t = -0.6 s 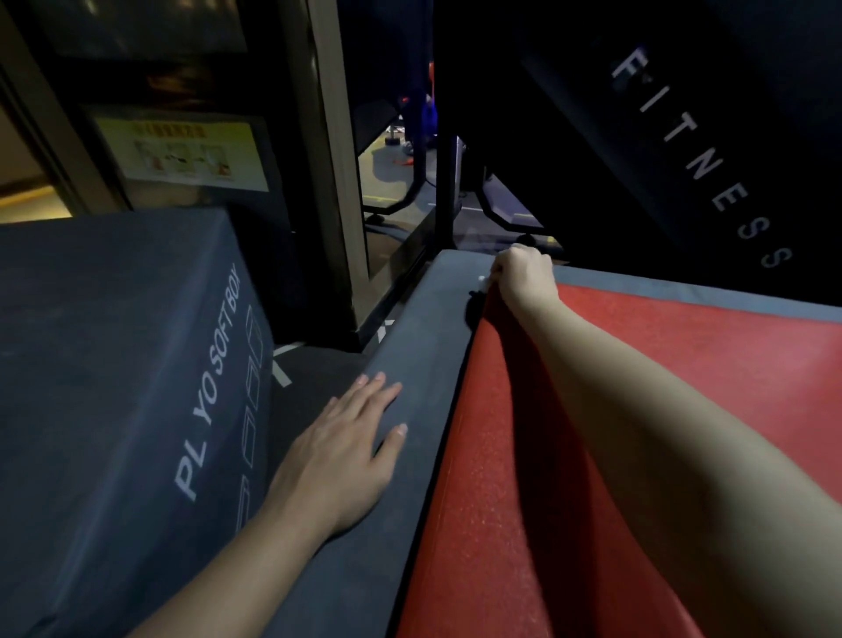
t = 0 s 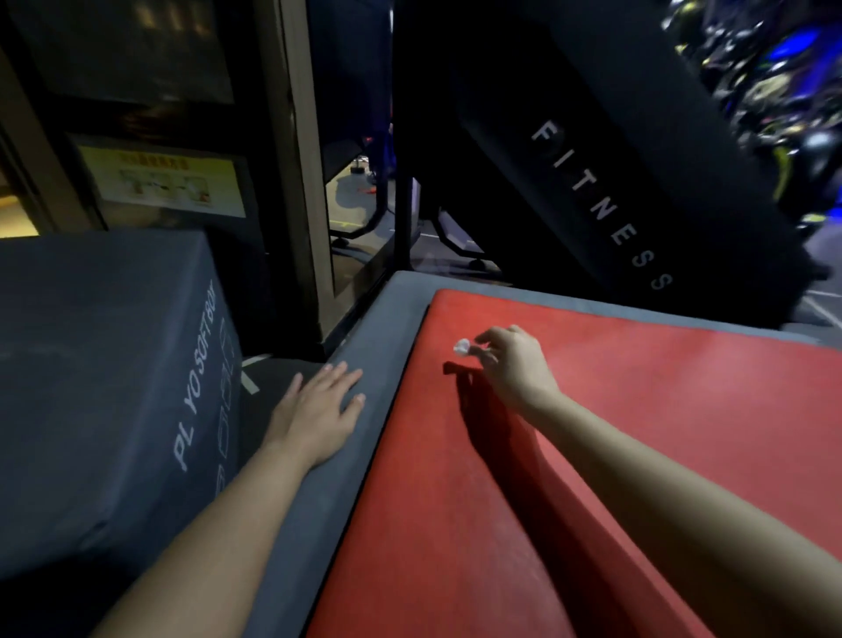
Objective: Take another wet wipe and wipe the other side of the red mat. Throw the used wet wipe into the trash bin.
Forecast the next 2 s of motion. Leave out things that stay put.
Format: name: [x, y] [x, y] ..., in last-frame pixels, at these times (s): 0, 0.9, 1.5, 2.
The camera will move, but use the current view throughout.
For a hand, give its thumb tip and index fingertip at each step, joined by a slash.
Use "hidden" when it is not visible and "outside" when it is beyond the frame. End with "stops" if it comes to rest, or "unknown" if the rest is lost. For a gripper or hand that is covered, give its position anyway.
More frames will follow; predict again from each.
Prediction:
small crumpled white wipe scrap: [464, 347] outside outside outside
left hand: [357, 392]/[355, 366] outside outside outside
right hand: [479, 350]/[480, 344] outside outside outside

